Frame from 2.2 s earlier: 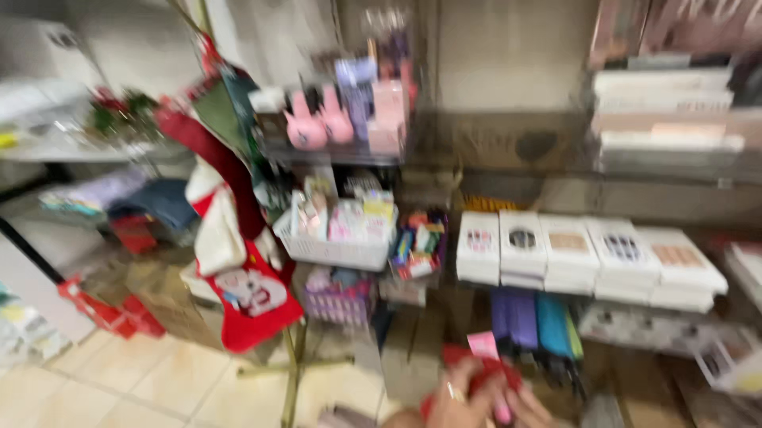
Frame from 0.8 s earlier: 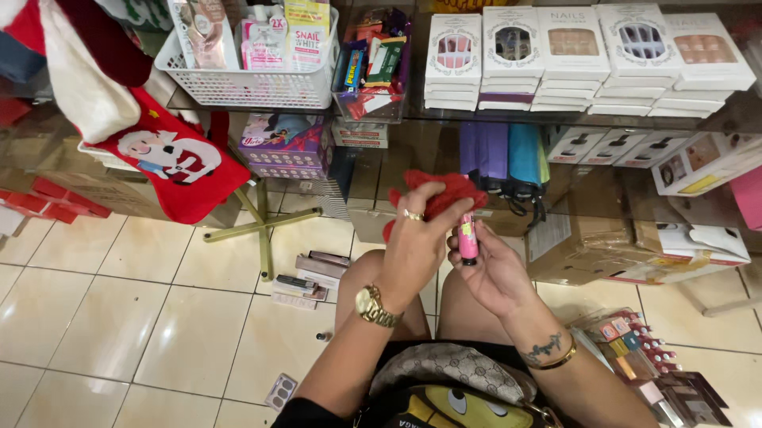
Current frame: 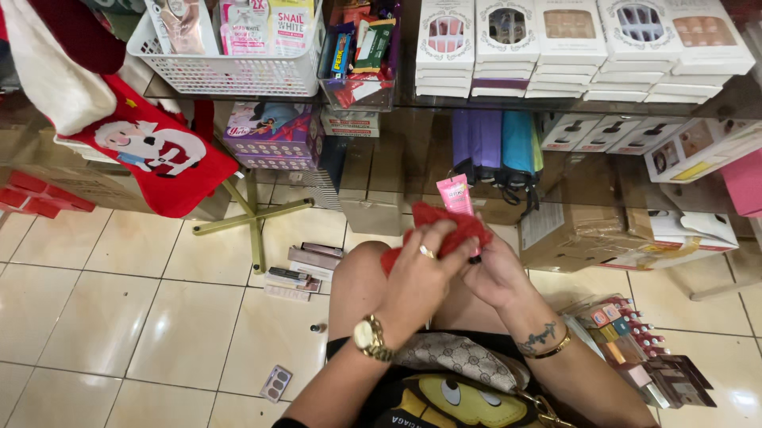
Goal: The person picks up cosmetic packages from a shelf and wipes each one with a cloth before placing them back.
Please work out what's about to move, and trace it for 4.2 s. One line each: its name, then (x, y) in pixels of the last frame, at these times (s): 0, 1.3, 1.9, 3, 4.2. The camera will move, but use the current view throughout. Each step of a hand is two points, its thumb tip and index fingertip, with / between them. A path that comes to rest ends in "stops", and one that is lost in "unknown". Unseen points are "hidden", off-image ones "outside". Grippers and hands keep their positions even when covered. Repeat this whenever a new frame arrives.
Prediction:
red cloth: (443, 232) (430, 249) (431, 196) (426, 201) (442, 253)
pink cosmetic tube: (460, 208) (472, 216) (464, 244) (462, 241) (466, 229)
left hand: (452, 258)/(473, 247) (431, 269)/(454, 258) (438, 214)/(463, 201) (432, 221)/(458, 203) (457, 279)/(476, 264)
right hand: (479, 212)/(463, 225) (484, 217)/(467, 222) (470, 227)/(459, 227) (477, 225)/(455, 226) (476, 216)/(458, 236)

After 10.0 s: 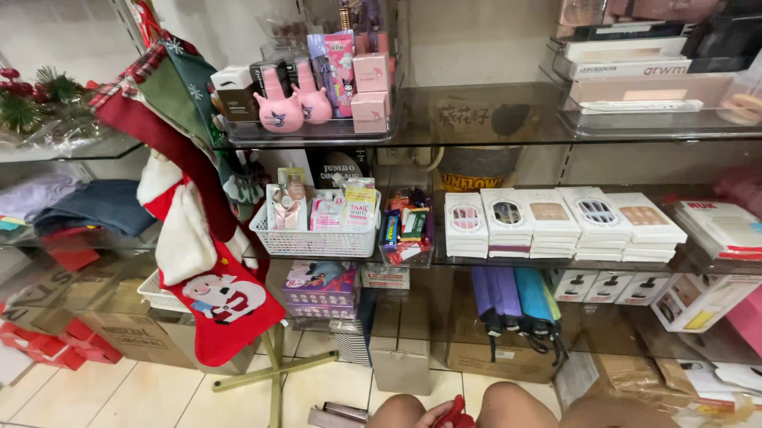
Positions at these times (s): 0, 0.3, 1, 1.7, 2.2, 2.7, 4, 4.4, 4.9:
red cloth: (454, 416) (421, 418) outside outside outside outside (446, 366) (456, 399) (451, 402)
small three-shade makeup palette: hidden hidden outside outside outside outside (487, 380) stops
left hand: (449, 422)/(451, 399) (402, 399)/(401, 379) outside outside outside outside (452, 379)/(442, 357) (488, 419)/(498, 402) (484, 422)/(497, 400)
right hand: (481, 408)/(485, 427) (621, 410)/(572, 393) (530, 401)/(528, 378) outside/(540, 422) (560, 422)/(575, 415) (468, 411)/(461, 397) (517, 368)/(493, 356) (520, 371)/(500, 360) (521, 367)/(499, 359)

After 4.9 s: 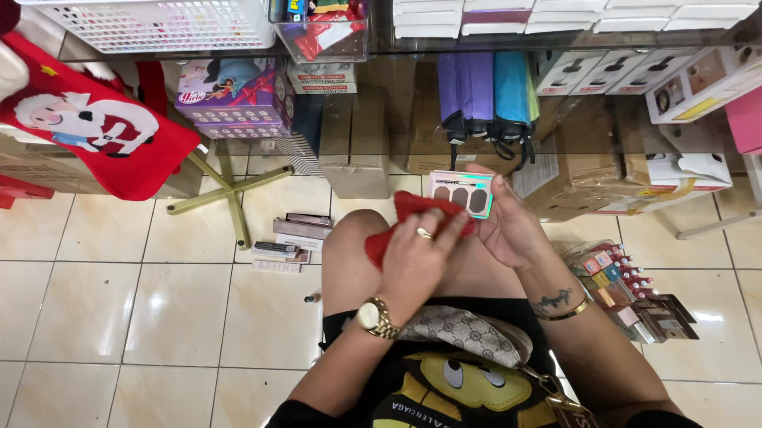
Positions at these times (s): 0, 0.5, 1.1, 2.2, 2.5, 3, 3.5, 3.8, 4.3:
red cloth: (413, 221) (409, 178) (416, 213) (407, 204) (421, 211) (418, 211) (431, 191) (437, 218) (417, 233)
small three-shade makeup palette: (461, 195) (454, 201) hidden (459, 198) (467, 192) (459, 189) (460, 192) (465, 189) (436, 194)
left hand: (448, 237)/(464, 216) (412, 192)/(428, 165) (475, 238)/(493, 208) (451, 222)/(460, 194) (464, 243)/(478, 224) (468, 234)/(483, 211) (413, 200)/(444, 178) (420, 229)/(448, 210) (424, 206)/(405, 185)
right hand: (496, 176)/(471, 167) (453, 211)/(455, 187) (460, 216)/(455, 196) (495, 176)/(462, 169) (506, 173)/(474, 165) (497, 174)/(466, 169) (499, 167)/(463, 164) (503, 164)/(468, 160) (488, 176)/(475, 157)

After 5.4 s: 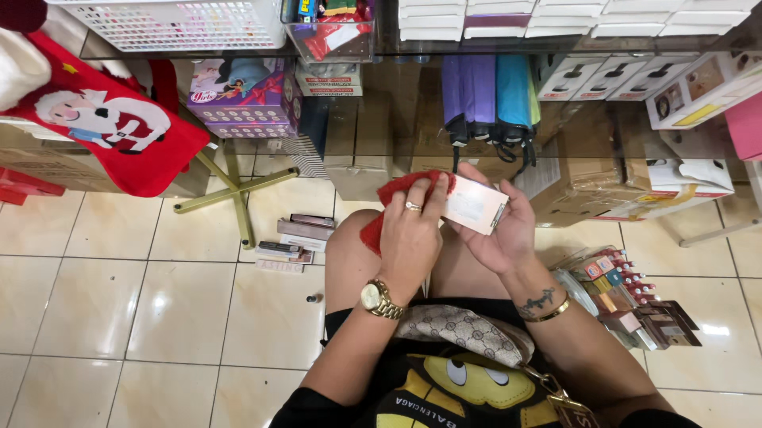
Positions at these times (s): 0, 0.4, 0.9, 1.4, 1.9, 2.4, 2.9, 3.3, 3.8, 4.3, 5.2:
red cloth: (400, 202) (431, 210) (438, 228) (429, 229) (434, 229) (422, 201) (419, 206) (414, 202) (406, 193) (407, 197) (423, 183)
small three-shade makeup palette: (474, 204) (479, 201) (477, 195) (481, 194) (484, 194) (461, 196) (466, 190) (471, 195) (474, 190) (462, 193) (475, 189)
left hand: (431, 207)/(443, 178) (480, 235)/(493, 199) (481, 250)/(498, 220) (483, 247)/(496, 220) (427, 207)/(433, 178) (446, 212)/(447, 191) (449, 222)/(461, 206) (442, 220)/(461, 197) (412, 203)/(426, 180) (451, 199)/(458, 179) (439, 186)/(459, 164)
right hand: (505, 184)/(462, 164) (502, 186)/(461, 165) (511, 179)/(472, 154) (513, 176)/(474, 154) (516, 176)/(477, 154) (511, 173)/(462, 177) (483, 188)/(471, 192) (479, 191)/(474, 191) (493, 186)/(486, 178) (488, 183)/(468, 175) (467, 207)/(484, 162)

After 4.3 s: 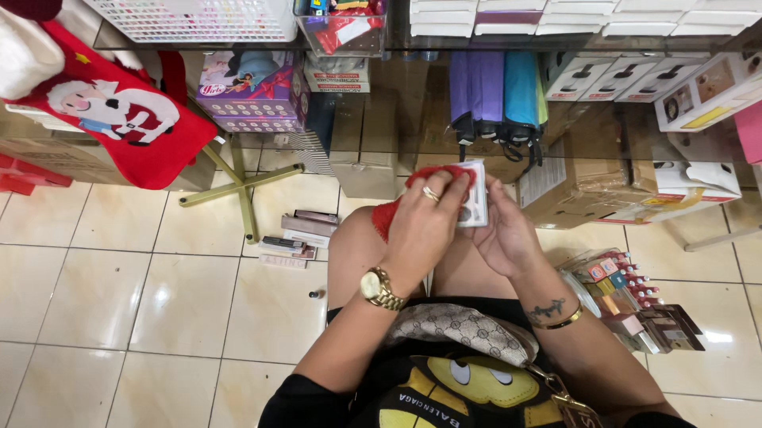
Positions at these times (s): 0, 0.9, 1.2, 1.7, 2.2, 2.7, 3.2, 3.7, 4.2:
red cloth: (414, 196) (431, 182) (443, 207) (432, 213) (431, 200) (444, 194) (424, 195) (425, 194) (422, 200)
left hand: (458, 199)/(466, 179) (446, 186)/(467, 164) (478, 221)/(495, 205) (479, 230)/(492, 211) (436, 187)/(450, 161) (449, 190)/(465, 168) (436, 206)/(462, 188) (433, 204)/(457, 182) (457, 222)/(472, 204)
right hand: (495, 184)/(475, 175) (473, 208)/(492, 162) (486, 214)/(530, 148) (492, 215)/(540, 154) (471, 212)/(487, 170) (463, 220)/(463, 190) (475, 213)/(475, 196) (467, 217)/(477, 192) (498, 190)/(481, 194)

